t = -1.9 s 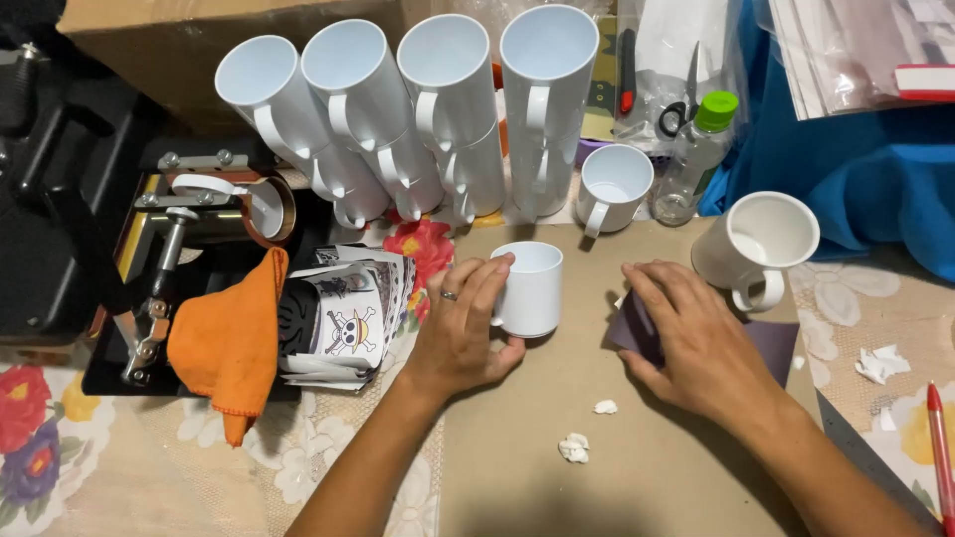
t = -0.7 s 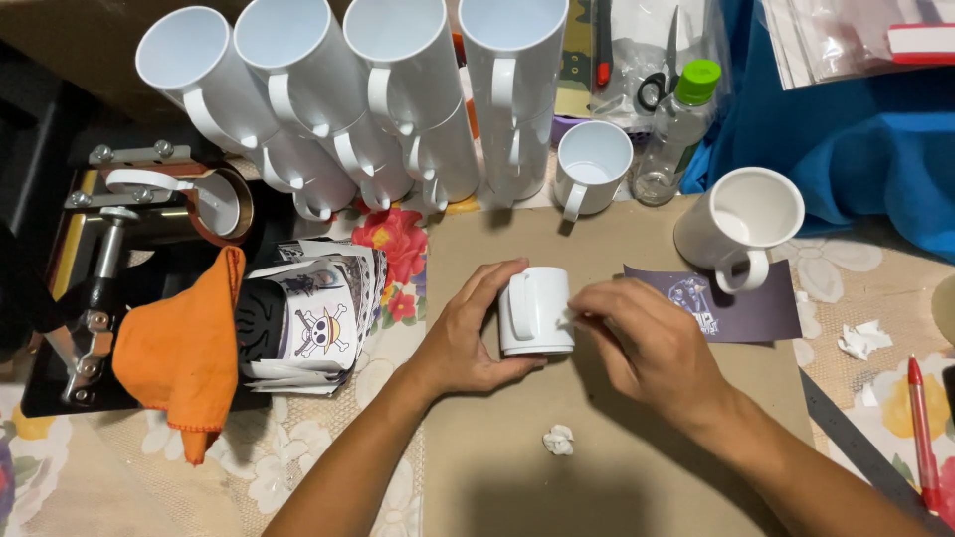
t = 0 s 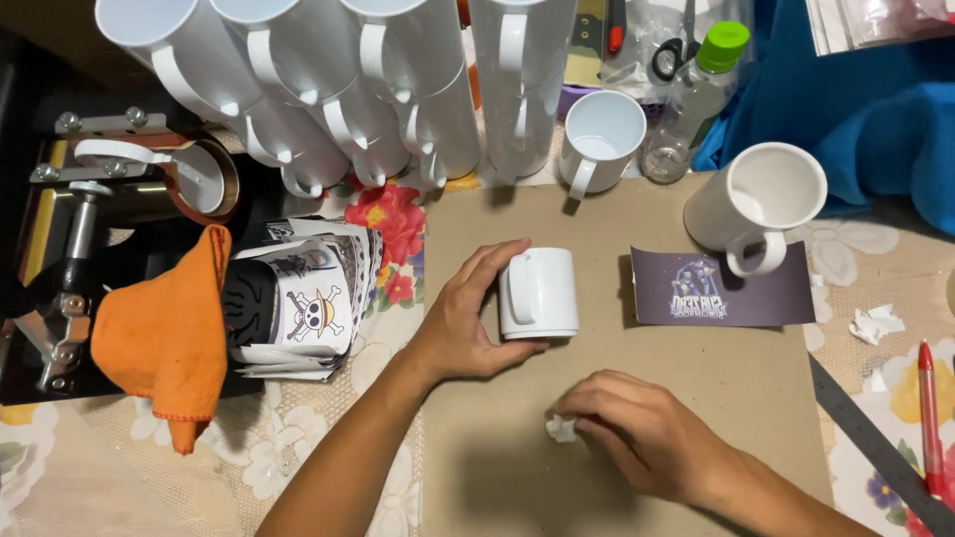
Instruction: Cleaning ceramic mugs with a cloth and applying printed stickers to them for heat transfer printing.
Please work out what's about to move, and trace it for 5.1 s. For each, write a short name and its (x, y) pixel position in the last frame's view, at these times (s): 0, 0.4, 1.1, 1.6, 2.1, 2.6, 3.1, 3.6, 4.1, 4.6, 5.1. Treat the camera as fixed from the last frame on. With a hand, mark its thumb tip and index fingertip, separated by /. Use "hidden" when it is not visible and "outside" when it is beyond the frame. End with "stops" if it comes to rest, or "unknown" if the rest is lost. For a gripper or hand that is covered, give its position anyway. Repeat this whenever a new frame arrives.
crumpled white tissue wad: (561, 428) (551, 377) (534, 288) (535, 299) (545, 307) (547, 307) (550, 288) (550, 318) (556, 306) (560, 281) (546, 277)
left hand: (543, 347)/(527, 245) (545, 348)/(528, 244) (541, 352)/(520, 249) (541, 347)/(522, 247) (540, 348)/(523, 246) (540, 346)/(523, 245) (542, 348)/(523, 245) (541, 346)/(524, 245) (544, 346)/(523, 243) (565, 342)/(558, 256) (554, 332)/(549, 276)
right hand: (578, 423)/(557, 413) (576, 424)/(551, 430) (542, 301)/(534, 295) (547, 298)/(551, 294) (553, 304)/(563, 297) (560, 297)/(555, 293) (564, 278)/(560, 272) (558, 308)/(560, 306) (577, 304)/(591, 289) (570, 284)/(591, 259) (553, 344)/(565, 233)

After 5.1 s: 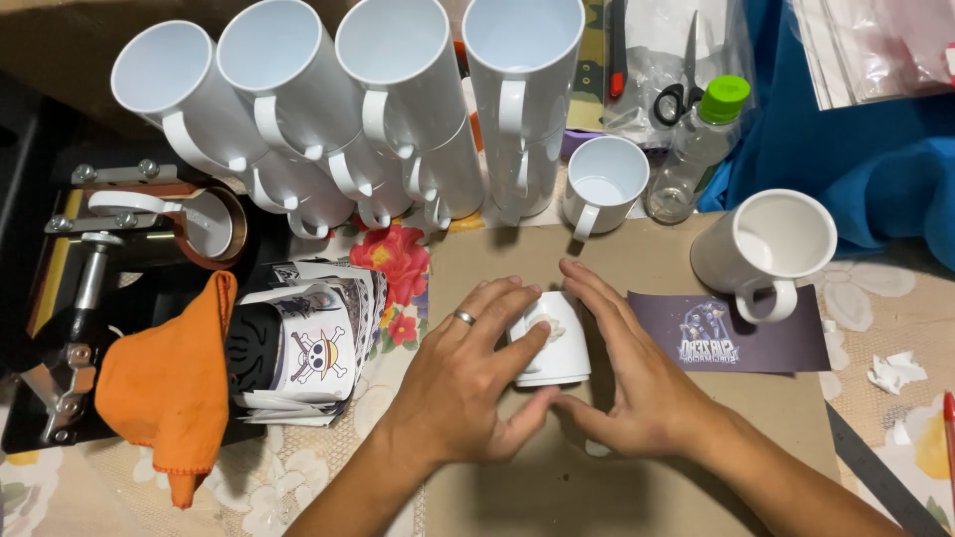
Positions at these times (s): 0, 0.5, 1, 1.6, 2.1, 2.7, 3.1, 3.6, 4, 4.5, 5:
crumpled white tissue wad: (546, 327) (526, 353) (531, 338) (548, 348) hidden hidden hidden (536, 364) (537, 360) (538, 416) (539, 510)
left hand: (553, 387)/(548, 329) (507, 369)/(508, 376) (498, 348)/(506, 360) (532, 358)/(529, 367) (535, 393)/(523, 401) (524, 390)/(507, 390) (526, 380)/(507, 388) (527, 373)/(510, 386) (532, 364)/(522, 377) (528, 384)/(524, 391) (528, 512)/(543, 519)
right hand: (553, 397)/(565, 283) (503, 389)/(533, 291) (505, 389)/(539, 299) (515, 381)/(538, 299) (519, 385)/(537, 298) (507, 401)/(533, 301) (507, 396)/(535, 301) (509, 389)/(535, 300) (510, 392)/(541, 302) (506, 401)/(539, 299) (506, 408)/(543, 299)

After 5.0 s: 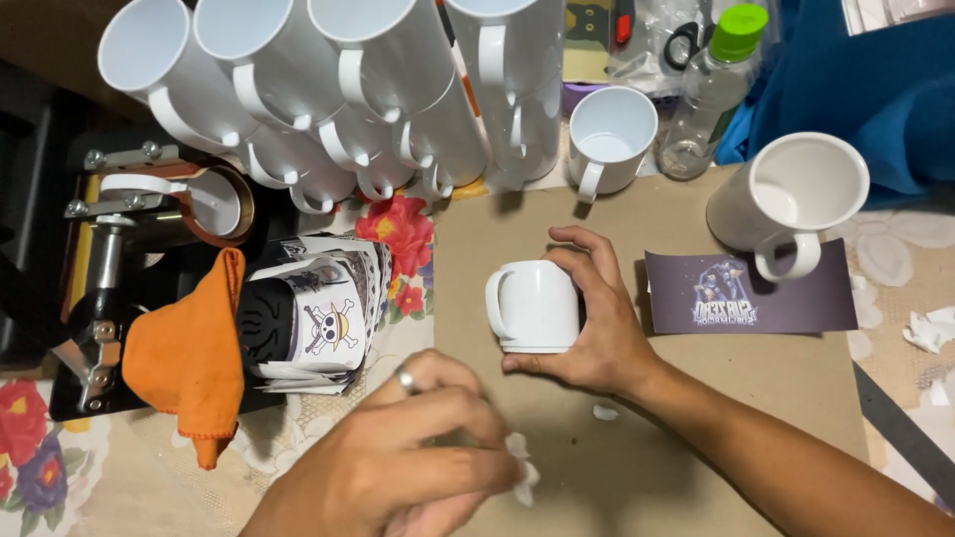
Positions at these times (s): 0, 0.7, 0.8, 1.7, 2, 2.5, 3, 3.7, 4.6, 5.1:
small white mug: (537, 306) (536, 308) (537, 309) (541, 312) (542, 312) (542, 312) (542, 312) (541, 320) stops
crumpled white tissue wad: (521, 467) (520, 332) (522, 306) (538, 340) (541, 336) (533, 315) (533, 292) (532, 303) (543, 322) (541, 299)
left hand: (509, 469)/(525, 476) (505, 337)/(518, 321) (497, 338)/(524, 316) (542, 348)/(525, 355) (534, 338)/(531, 356) (485, 354)/(512, 348) (488, 312)/(514, 320) (489, 330)/(523, 322) (499, 326)/(544, 333) (500, 311)/(538, 303)
right hand: (507, 373)/(543, 262) (506, 371)/(532, 259) (506, 371)/(534, 259) (506, 370)/(538, 265) (509, 363)/(543, 266) (510, 351)/(544, 262) (511, 358)/(539, 271) (509, 362)/(539, 276) stops

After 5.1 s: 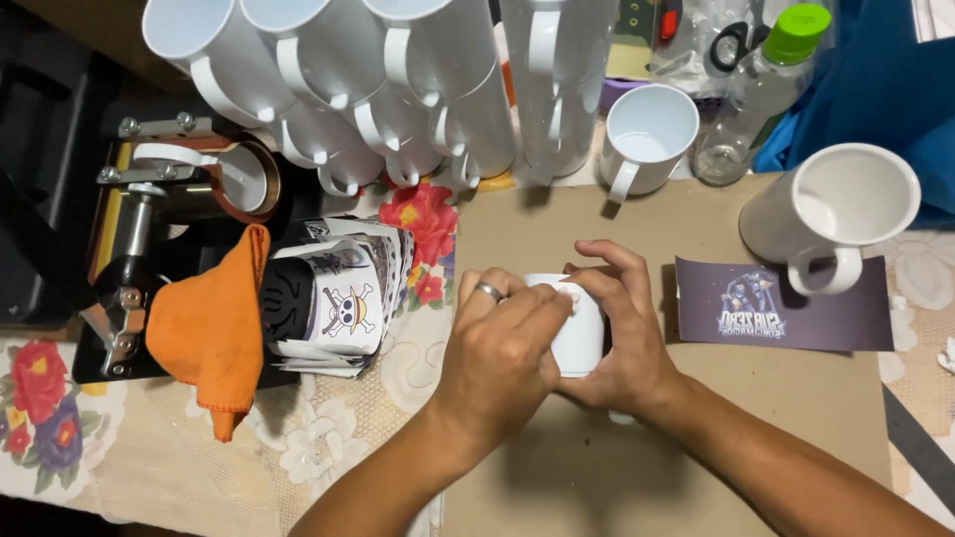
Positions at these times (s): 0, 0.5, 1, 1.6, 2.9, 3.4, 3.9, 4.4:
crumpled white tissue wad: (571, 298) (569, 293) (576, 324) (560, 298) (560, 301) (544, 337) (532, 331) (547, 353)
left hand: (528, 308)/(568, 302) (518, 309)/(561, 298) (545, 336)/(573, 324) (516, 322)/(553, 302) (542, 322)/(557, 300) (536, 363)/(542, 339) (530, 346)/(531, 327) (505, 385)/(536, 346)

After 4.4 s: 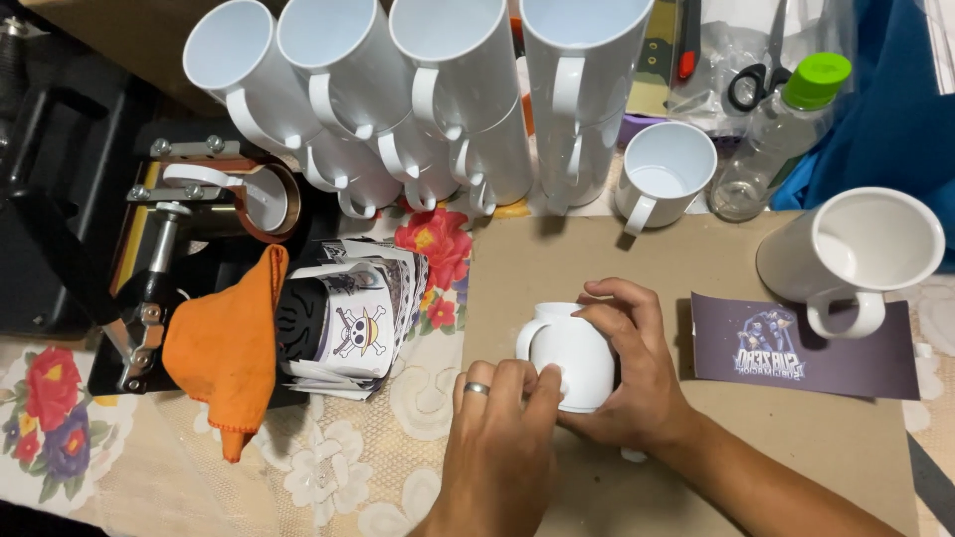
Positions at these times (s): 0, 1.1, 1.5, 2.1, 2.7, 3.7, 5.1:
crumpled white tissue wad: (560, 383) (550, 379) (550, 341) (551, 337) (553, 332) (548, 340) (581, 464)
left hand: (517, 415)/(549, 377) (527, 395)/(542, 378) (532, 349)/(537, 353) (533, 378)/(536, 393) (543, 343)/(532, 366) (540, 342)/(539, 368) (581, 468)/(594, 466)

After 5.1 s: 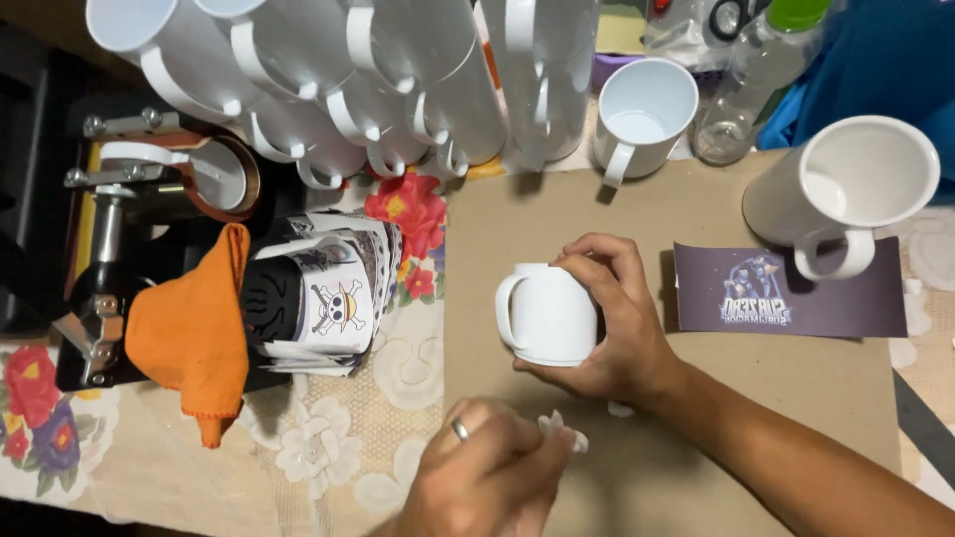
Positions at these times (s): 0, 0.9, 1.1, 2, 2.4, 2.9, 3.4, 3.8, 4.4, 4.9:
crumpled white tissue wad: (563, 431) (527, 323) (556, 275) (426, 305) (458, 296) hidden hidden hidden hidden (469, 334)
left hand: (563, 436)/(575, 433) (506, 348)/(537, 337) (536, 307)/(565, 310) (416, 317)/(426, 282) (458, 316)/(465, 284) (522, 323)/(536, 315) (517, 292)/(533, 251) (500, 363)/(540, 283) (532, 297)/(539, 246) (466, 348)/(411, 296)
right hand: (516, 368)/(557, 260) (516, 363)/(554, 266) (535, 350)/(557, 263) (526, 386)/(552, 264) (534, 386)/(556, 255) (530, 361)/(549, 269) (523, 364)/(553, 266) (524, 360)/(554, 270) (524, 357)/(556, 263) (528, 381)/(559, 262)

